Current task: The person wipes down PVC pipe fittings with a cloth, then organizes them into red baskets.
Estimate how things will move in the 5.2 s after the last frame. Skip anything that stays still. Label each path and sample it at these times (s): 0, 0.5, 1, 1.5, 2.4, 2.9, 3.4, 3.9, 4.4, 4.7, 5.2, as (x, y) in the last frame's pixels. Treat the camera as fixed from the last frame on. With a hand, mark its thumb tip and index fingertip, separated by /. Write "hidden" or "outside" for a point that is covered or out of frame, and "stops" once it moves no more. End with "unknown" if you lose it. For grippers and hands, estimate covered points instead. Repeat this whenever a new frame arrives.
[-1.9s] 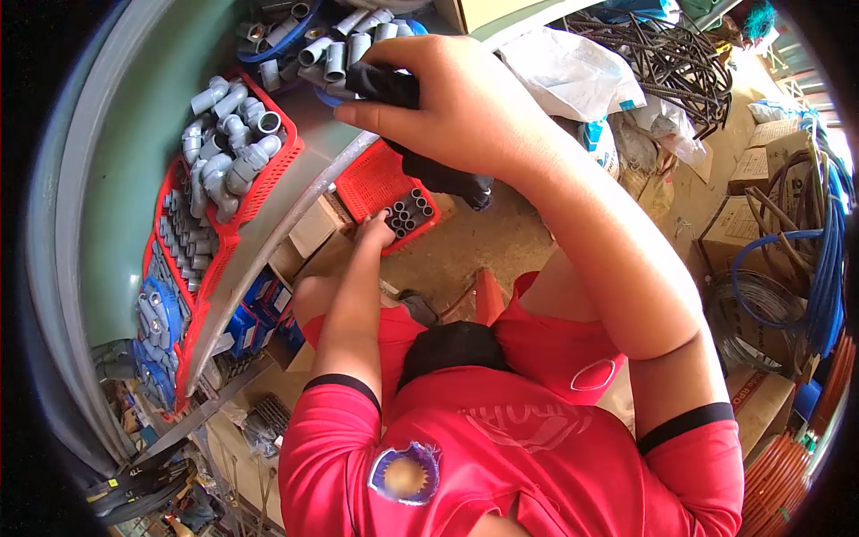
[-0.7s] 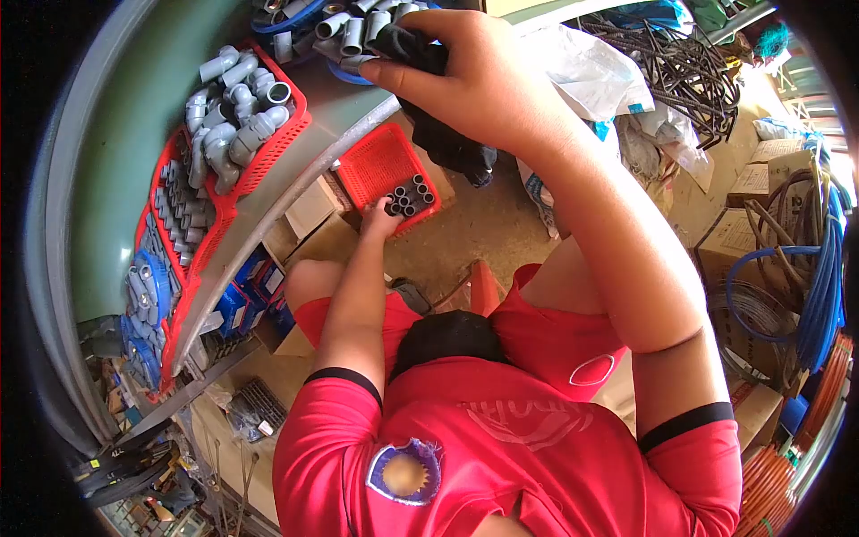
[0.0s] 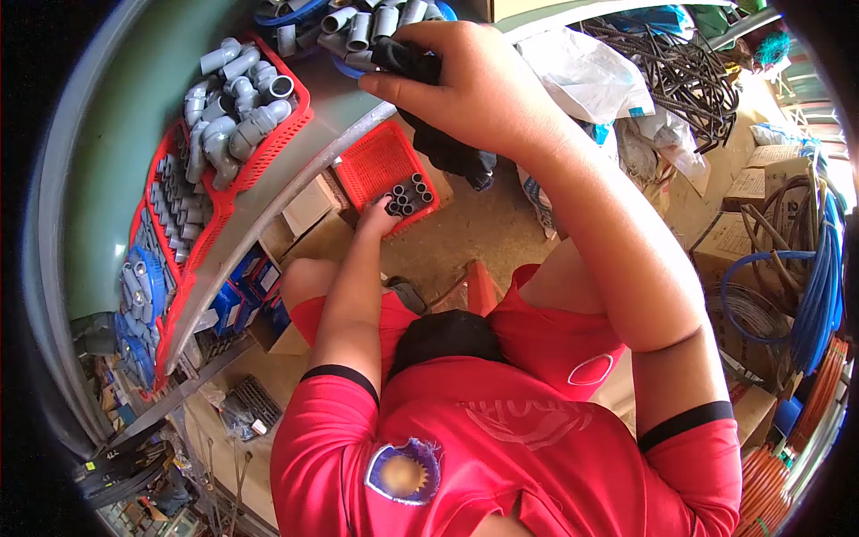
black cloth: (438, 140) (436, 132) (323, 147) (327, 98) (242, 224) (308, 116) (390, 97) (376, 133) (381, 98) (286, 184) (266, 186)
grey U-shaped PVC fitting: (389, 207) (370, 216) (370, 216) (370, 216) hidden hidden hidden hidden hidden hidden hidden
grey U-shaped PVC fitting: hidden hidden hidden (175, 183) (226, 196) (281, 211) (293, 174) (299, 213) (300, 229) (301, 237) (302, 246)
left hand: (399, 220)/(388, 194) (348, 199)/(356, 187) (315, 178)/(294, 142) (156, 210)/(161, 192) (271, 222)/(243, 185) (328, 209)/(304, 164) (297, 212)/(271, 170) (343, 231)/(316, 179) (309, 223)/(272, 168) (260, 216)/(239, 165) (247, 218)/(278, 164)
right hand: (373, 91)/(397, 59) (366, 82)/(395, 51) (307, 103)/(355, 45) (381, 35)/(309, 69) (258, 293)/(234, 183) (303, 163)/(303, 121) (430, 9)/(353, 24) (330, 107)/(309, 90) (340, 262)/(274, 165) (313, 256)/(316, 147) (306, 246)/(323, 175)

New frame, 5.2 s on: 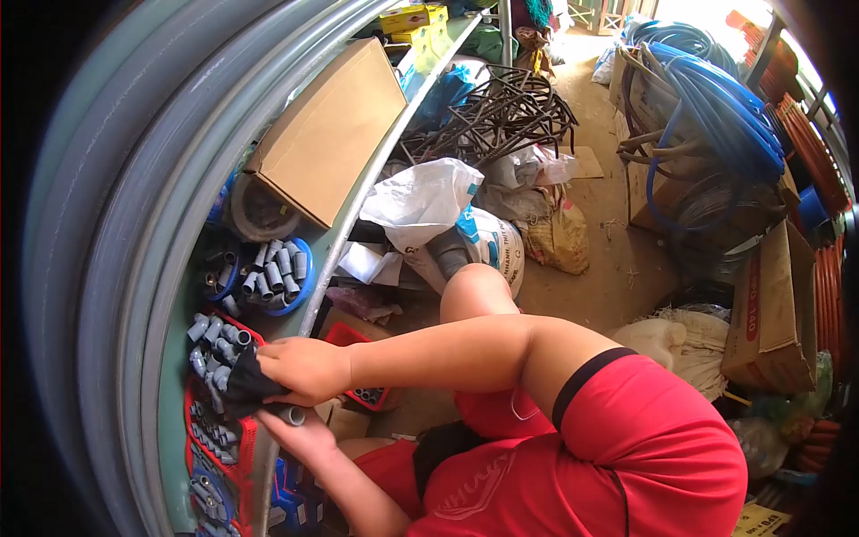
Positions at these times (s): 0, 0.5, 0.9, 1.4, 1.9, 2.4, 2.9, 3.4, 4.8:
black cloth: (246, 383) (272, 358) (237, 359) (262, 374) (271, 380) (298, 341) (262, 337) (277, 356) (307, 362)
grey U-shaped PVC fitting: (287, 415) (282, 397) hidden hidden hidden (276, 385) (263, 370) (270, 390) (269, 399)
left hand: (251, 407)/(257, 379) (264, 396)/(263, 379) (225, 411)/(226, 389) (242, 411)/(235, 398) (252, 401)/(240, 387) (253, 399)/(251, 373) (259, 377)/(253, 358) (264, 396)/(257, 377) (284, 411)/(259, 400)
right hand: (273, 403)/(264, 371) (249, 335)/(254, 349) (270, 393)/(228, 354) (267, 401)/(276, 384) (286, 407)/(292, 389) (271, 279)/(267, 302) (262, 365)/(251, 341) (257, 349)/(254, 340) (266, 367)/(280, 340)

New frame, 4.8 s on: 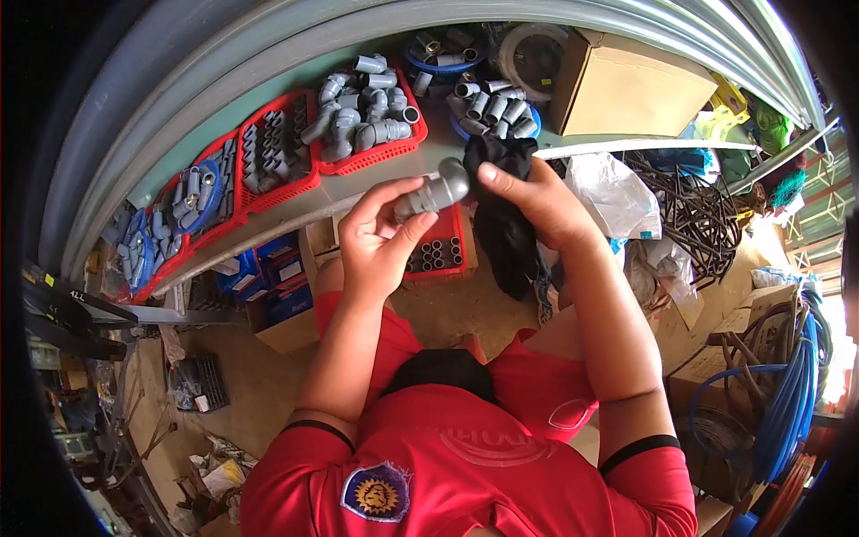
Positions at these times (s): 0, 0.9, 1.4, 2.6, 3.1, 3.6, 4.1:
black cloth: (502, 208) (485, 183) (476, 177) (473, 211) (490, 194) (482, 168) (478, 171)
grey U-shaped PVC fitting: (434, 192) (426, 184) (422, 209) (412, 176) (414, 180) (421, 181) (426, 180)
left hand: (434, 217)/(419, 180) (406, 186)/(426, 176) (406, 187)/(426, 201) (371, 181)/(405, 166) (408, 199)/(407, 181) (412, 202)/(381, 163) (409, 190)/(403, 160)
right hand: (479, 169)/(485, 161) (452, 199)/(462, 180) (471, 210)/(465, 166) (455, 179)/(458, 163) (465, 170)/(479, 159) (444, 202)/(456, 164) (448, 207)/(458, 161)

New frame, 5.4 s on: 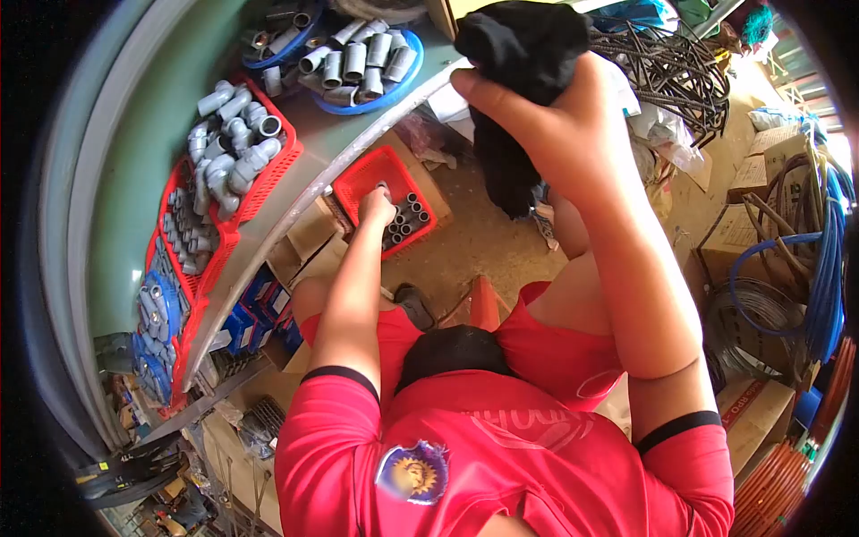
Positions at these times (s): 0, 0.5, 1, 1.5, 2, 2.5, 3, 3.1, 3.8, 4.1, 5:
black cloth: (521, 81) (570, 64) (582, 83) (571, 83) (487, 86) (431, 85) (453, 78) (453, 77) (457, 79) (462, 81) (479, 46)
grey U-shaped PVC fitting: (383, 189) (372, 180) (371, 181) (371, 181) (371, 181) (371, 181) (372, 187) (373, 186) (382, 185) (394, 179) (401, 195)
left hand: (385, 205)/(387, 194) (374, 186)/(367, 177) (400, 195)/(392, 178) (400, 205)/(407, 189) (398, 204)/(410, 191) (400, 206)/(408, 198) (367, 191)/(364, 179) (367, 190)/(361, 178) (375, 190)/(371, 180) (388, 187)/(390, 179) (402, 218)/(404, 196)
right hand: (461, 83)/(480, 65) (540, 64)/(542, 29) (570, 74)/(569, 49) (553, 55)/(554, 36) (441, 32)/(462, 23) (414, 34)/(414, 39) (419, 23)/(436, 18) (409, 31)/(429, 19) (414, 41)/(437, 31) (422, 41)/(440, 32) (458, 50)/(458, 36)

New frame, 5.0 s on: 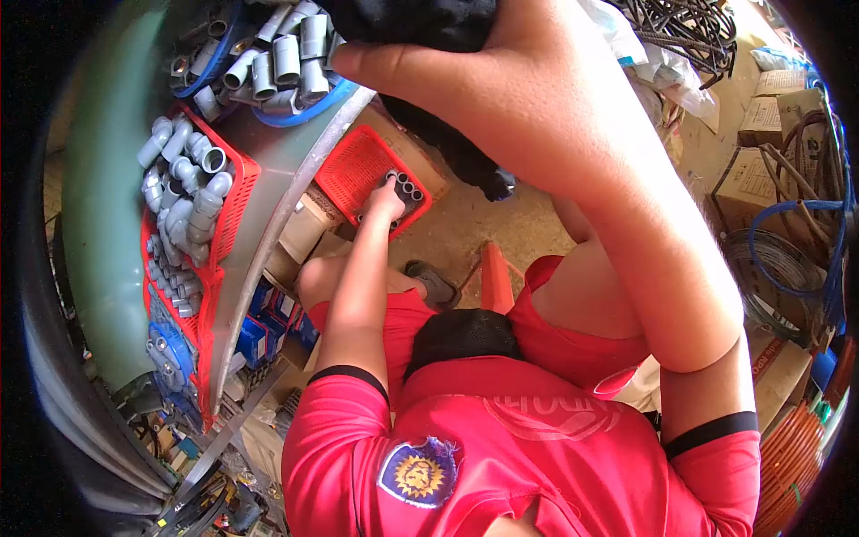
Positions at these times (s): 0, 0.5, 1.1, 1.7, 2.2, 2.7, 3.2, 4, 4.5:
black cloth: (416, 27) (403, 27) (377, 34) (349, 57) (378, 151) (359, 164) (331, 161) (349, 132) (245, 69)
left hand: (394, 200)/(392, 176) (404, 200)/(398, 171) (395, 201)/(394, 174) (392, 193)/(383, 184) (420, 207)/(418, 197) (415, 194)/(401, 185) (309, 277)/(318, 250) (165, 292)/(156, 283) (199, 293)/(188, 285)
right hand: (366, 54)/(375, 13) (372, 100)/(378, 50) (370, 102)/(386, 52) (300, 97)/(324, 56) (270, 100)/(308, 65) (262, 108)/(299, 76) (262, 72)/(291, 44) outside/(326, 31) unknown

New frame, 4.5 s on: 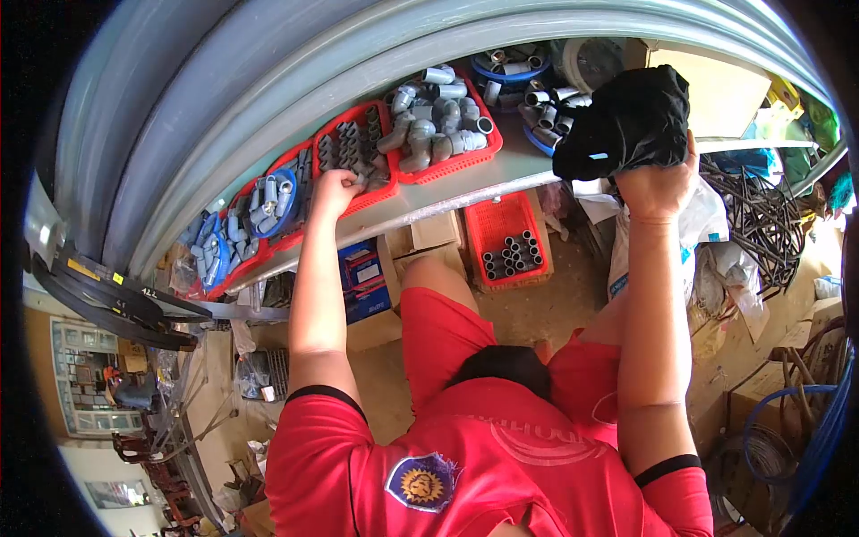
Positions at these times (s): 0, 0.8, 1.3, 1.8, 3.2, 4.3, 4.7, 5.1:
black cloth: (624, 124) (541, 171) (632, 193) (607, 145) (621, 172) (627, 172) (574, 208) (594, 164)
grey PVC double-elbow fitting: (360, 176) (510, 199) (612, 170) (570, 157) (596, 159) (543, 131) (526, 121) (542, 136)
left hand: (359, 188)/(355, 176) (529, 194)/(524, 182) (598, 201)/(592, 196) (592, 178)/(562, 135) (584, 155)/(581, 137) (530, 143)/(532, 127) (545, 139)/(525, 108) (524, 139)/(535, 122)
right hand: (695, 136)/(672, 96) (553, 163)/(559, 124) (614, 147)/(632, 136) (599, 134)/(608, 122) (665, 128)/(623, 132) (688, 144)/(654, 116) (570, 156)/(555, 139) (576, 158)/(587, 135)

